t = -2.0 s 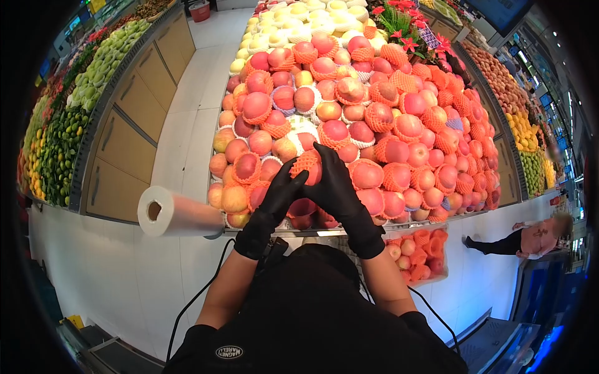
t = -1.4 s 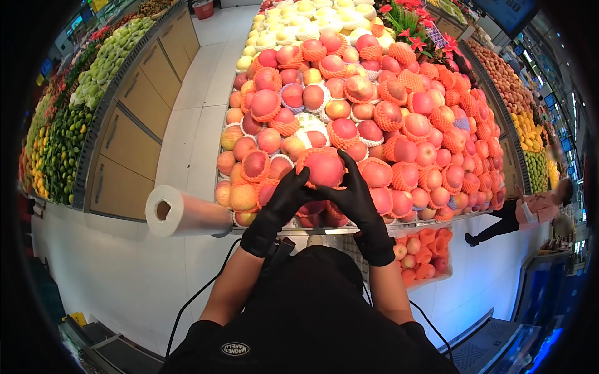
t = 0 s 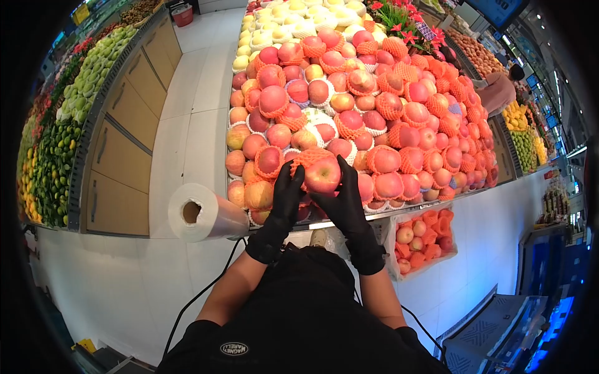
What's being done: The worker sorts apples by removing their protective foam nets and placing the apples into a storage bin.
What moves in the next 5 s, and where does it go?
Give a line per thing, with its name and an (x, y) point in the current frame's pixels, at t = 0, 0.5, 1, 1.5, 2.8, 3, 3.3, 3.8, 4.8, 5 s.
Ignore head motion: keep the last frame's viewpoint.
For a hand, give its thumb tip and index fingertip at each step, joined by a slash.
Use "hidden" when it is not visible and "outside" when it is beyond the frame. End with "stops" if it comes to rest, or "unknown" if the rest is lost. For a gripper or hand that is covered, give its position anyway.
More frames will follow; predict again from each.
red apple: (322, 174) (339, 171) (369, 172) (375, 191) (432, 255) (433, 257) (442, 239) (430, 239) (428, 247) (428, 247)
orange foam net: (305, 163) (301, 168) (296, 166) (297, 168) (396, 194) (400, 199) (400, 205) (390, 211) (402, 220) (403, 228)
left hand: (302, 171)/(299, 159) (289, 170)/(291, 163) (294, 177)/(292, 160) (304, 176)/(303, 164) (415, 208)/(410, 196) (420, 210)/(412, 200) (418, 218)/(412, 205) (408, 222)/(403, 211) (419, 222)/(414, 216) (421, 229)/(416, 221)
right hand: (310, 194)/(339, 157) (329, 190)/(344, 163) (350, 187)/(360, 175) (369, 204)/(379, 179) (426, 259)/(432, 254) (427, 257)/(434, 256) (436, 239)/(444, 238) (430, 239)/(436, 241) (438, 233)/(433, 232) (434, 233)/(425, 230)

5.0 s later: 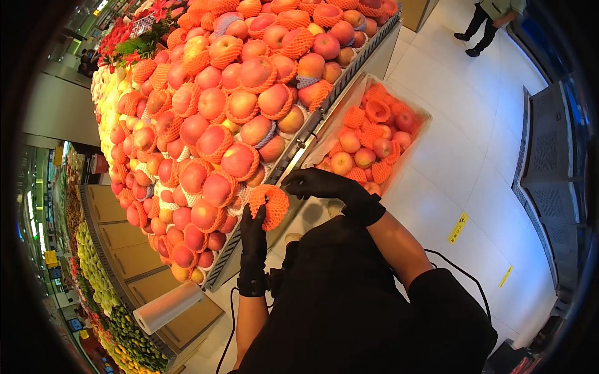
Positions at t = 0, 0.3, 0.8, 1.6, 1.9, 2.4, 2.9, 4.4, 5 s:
orange foam net: (268, 206) (277, 212) (360, 153) (377, 111) (377, 111) (377, 111) (377, 111) (377, 111) hidden
left hand: (261, 207)/(261, 196) (269, 213)/(263, 198) (232, 231)/(230, 219) (214, 240)/(214, 230) (212, 238)/(214, 227) (207, 248)/(212, 239) (185, 248)/(193, 241) (161, 274)/(161, 268) (162, 273)/(163, 266)
right hand: (287, 191)/(286, 190) (285, 202)/(281, 199) (367, 153)/(365, 149) (370, 126)/(374, 119) (367, 131)/(367, 125) (338, 135)/(336, 137) (291, 150)/(293, 151) (182, 219)/(186, 216) (163, 176)/(162, 169)

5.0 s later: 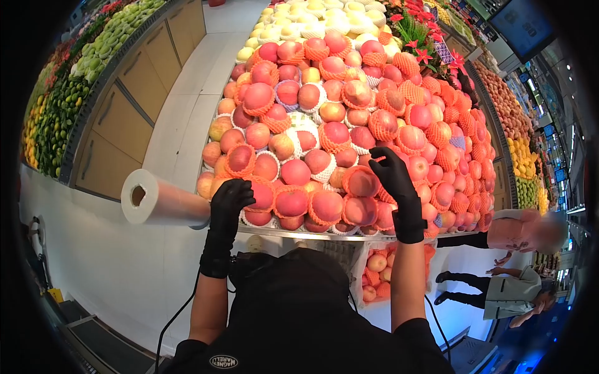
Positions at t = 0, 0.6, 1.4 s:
left hand: (235, 187)/(242, 183) (227, 198)/(234, 192) (220, 202)/(226, 195)
right hand: (371, 162)/(372, 154) (348, 101)/(367, 78) (348, 98)/(368, 86)

